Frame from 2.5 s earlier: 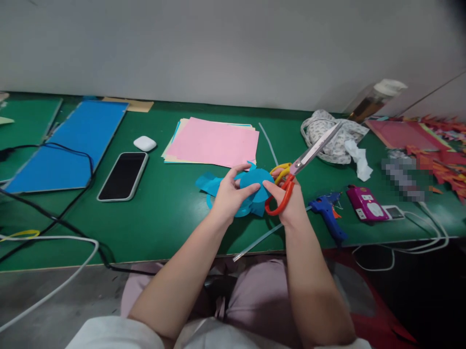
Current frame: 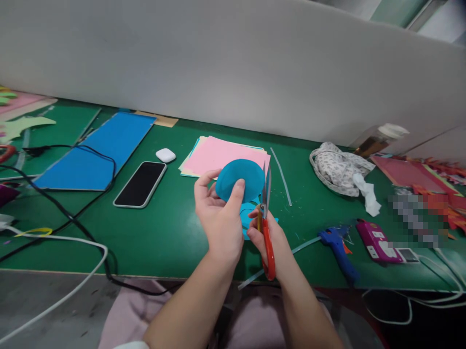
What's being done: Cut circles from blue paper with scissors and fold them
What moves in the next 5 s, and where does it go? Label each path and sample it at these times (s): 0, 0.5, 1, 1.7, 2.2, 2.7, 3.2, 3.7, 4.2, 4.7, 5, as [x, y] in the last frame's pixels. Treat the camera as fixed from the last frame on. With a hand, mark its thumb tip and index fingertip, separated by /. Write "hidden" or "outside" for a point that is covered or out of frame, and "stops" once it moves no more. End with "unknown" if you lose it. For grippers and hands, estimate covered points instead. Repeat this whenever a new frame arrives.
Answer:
blue paper circle: [240, 180] [242, 181] [242, 181] [240, 177] [238, 175] [237, 174] [234, 173] [232, 172] [234, 174] [236, 179] [238, 179]
left hand: [242, 180]/[220, 174] [244, 180]/[221, 175] [245, 179]/[222, 174] [245, 178]/[221, 165] [244, 176]/[220, 160] [242, 176]/[220, 157] [241, 173]/[220, 152] [238, 173]/[220, 149] [239, 175]/[222, 152] [242, 180]/[226, 157] [244, 181]/[227, 159]
right hand: [244, 222]/[248, 217] [244, 224]/[249, 217] [246, 224]/[247, 222] [243, 227]/[250, 227] [245, 227]/[252, 229] [246, 226]/[254, 231] [246, 227]/[256, 232] [248, 226]/[258, 233] [250, 233]/[252, 229] [256, 233]/[252, 229] [256, 231]/[253, 229]

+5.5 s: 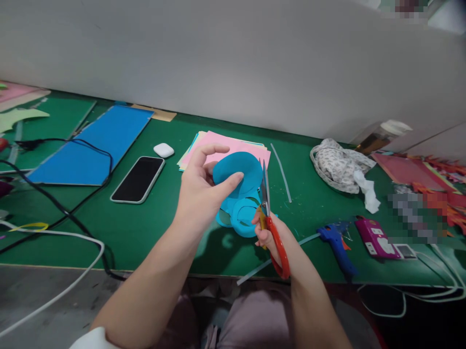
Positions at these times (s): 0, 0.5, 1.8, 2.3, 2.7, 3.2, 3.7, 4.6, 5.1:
scissors with red and yellow handles: [267, 214] [267, 214] [267, 214] [267, 214] [275, 212] [275, 206] [260, 215] stops
blue paper circle: [237, 174] [236, 174] [232, 172] [230, 172] [230, 177] [234, 189] [225, 190] stops
left hand: [244, 178]/[228, 151] [243, 176]/[228, 150] [238, 174]/[228, 144] [235, 174]/[227, 144] [237, 176]/[223, 153] [240, 186]/[219, 174] [230, 186]/[206, 179] [231, 190]/[207, 171] [229, 190]/[203, 169]

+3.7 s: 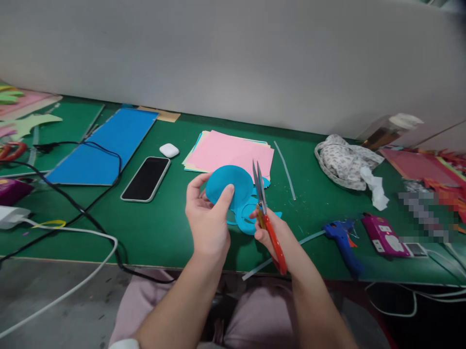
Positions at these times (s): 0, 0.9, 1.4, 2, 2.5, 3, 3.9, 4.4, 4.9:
scissors with red and yellow handles: [264, 212] [263, 215] [265, 214] [264, 214] [265, 214] [268, 213] [304, 198] [301, 199] [297, 200]
blue paper circle: [229, 188] [230, 187] [227, 186] [229, 185] [229, 185] [230, 184] [254, 216] [254, 215] [250, 206]
left hand: [234, 184]/[210, 177] [235, 187]/[211, 169] [233, 187]/[208, 167] [235, 187]/[213, 167] [234, 186]/[213, 167] [236, 185]/[214, 162] [259, 216]/[255, 186] [258, 216]/[256, 189] [256, 203]/[241, 182]
right hand: [244, 228]/[249, 220] [252, 233]/[250, 226] [251, 232]/[252, 224] [246, 233]/[250, 223] [248, 233]/[252, 226] [256, 233]/[257, 226] [272, 207]/[275, 204] [265, 212]/[274, 203] [262, 209]/[273, 202]

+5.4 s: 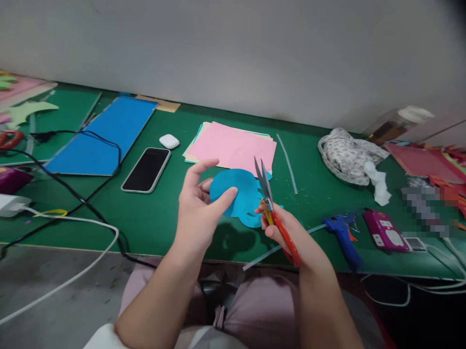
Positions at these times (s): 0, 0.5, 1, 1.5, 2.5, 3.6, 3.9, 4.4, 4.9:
left hand: [239, 190]/[217, 162] [238, 191]/[217, 167] [237, 189]/[219, 164] [239, 190]/[222, 163] [239, 189]/[224, 163] [234, 189]/[225, 158] stops
right hand: [266, 228]/[258, 216] [259, 231]/[254, 217] [258, 231]/[254, 218] [259, 229]/[255, 218] [260, 230]/[255, 218] [260, 231]/[260, 224] [261, 233]/[261, 226] [254, 234]/[257, 223] [260, 230]/[259, 223]

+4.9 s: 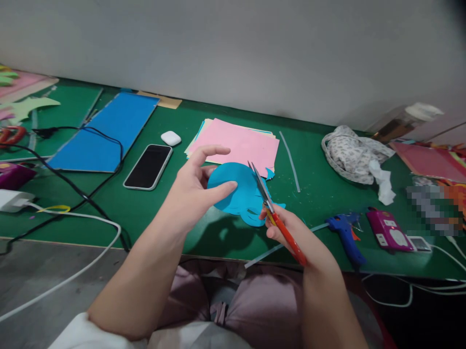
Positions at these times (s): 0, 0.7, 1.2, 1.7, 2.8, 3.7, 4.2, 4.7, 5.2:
scissors with red and yellow handles: [271, 207] [270, 207] [269, 207] [269, 209] [281, 202] [302, 184] [301, 177] [317, 176] [297, 186]
blue paper circle: [232, 187] [230, 187] [228, 187] [227, 186] [233, 194] [256, 189] [253, 183] [248, 179] [227, 154]
left hand: [237, 185]/[229, 153] [234, 185]/[229, 151] [233, 185]/[231, 153] [233, 185]/[231, 153] [237, 192]/[239, 162] [258, 188]/[248, 172] [257, 179]/[253, 186] [252, 175]/[248, 183] [229, 149]/[228, 153]
right hand: [264, 228]/[262, 221] [264, 231]/[263, 225] [265, 231]/[264, 227] [262, 232]/[266, 228] [270, 216]/[265, 212] [267, 195]/[277, 188] [268, 186]/[277, 181] [293, 176]/[297, 182] [292, 191]/[296, 188]

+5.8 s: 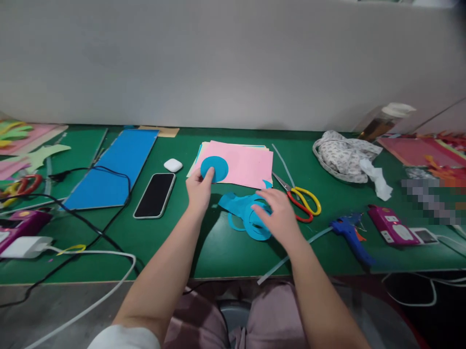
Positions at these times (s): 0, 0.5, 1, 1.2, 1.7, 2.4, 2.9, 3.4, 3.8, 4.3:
blue paper circle: [214, 169] [219, 170] [230, 177] [243, 192] [253, 195] stops
pile of blue paper offcuts: [249, 213] [259, 214] [264, 211] [261, 218] stops
left hand: [212, 168]/[213, 173] [218, 170]/[221, 173] [231, 176]/[231, 179] [247, 191]/[246, 190] [253, 197]/[248, 178] stops
right hand: [253, 205]/[254, 193] [234, 228]/[232, 213] [241, 205]/[239, 196] [251, 195]/[259, 179] [253, 197]/[258, 184] [259, 194]/[260, 187] [257, 196]/[258, 188] [258, 195]/[261, 185] stops

